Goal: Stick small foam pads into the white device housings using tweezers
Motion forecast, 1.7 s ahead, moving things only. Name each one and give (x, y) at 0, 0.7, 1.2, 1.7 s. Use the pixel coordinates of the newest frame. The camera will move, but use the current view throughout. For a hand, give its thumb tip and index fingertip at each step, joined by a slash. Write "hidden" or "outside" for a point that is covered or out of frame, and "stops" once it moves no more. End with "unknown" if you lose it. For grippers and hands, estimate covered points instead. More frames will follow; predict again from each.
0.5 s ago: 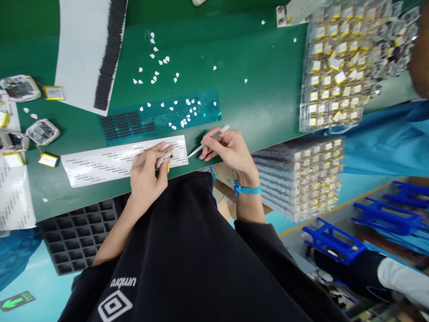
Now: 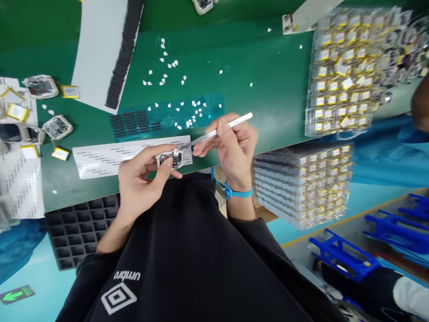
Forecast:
white device housing: (170, 160) (176, 162) (173, 164) (151, 139)
metal tweezers: (221, 131) (213, 134) (210, 139) (167, 124)
left hand: (177, 158)/(180, 148) (185, 172)/(189, 144) (175, 163)/(185, 149) (156, 140)/(164, 131)
right hand: (223, 119)/(211, 132) (215, 124)/(206, 137) (212, 132)/(201, 143) (183, 122)/(172, 123)

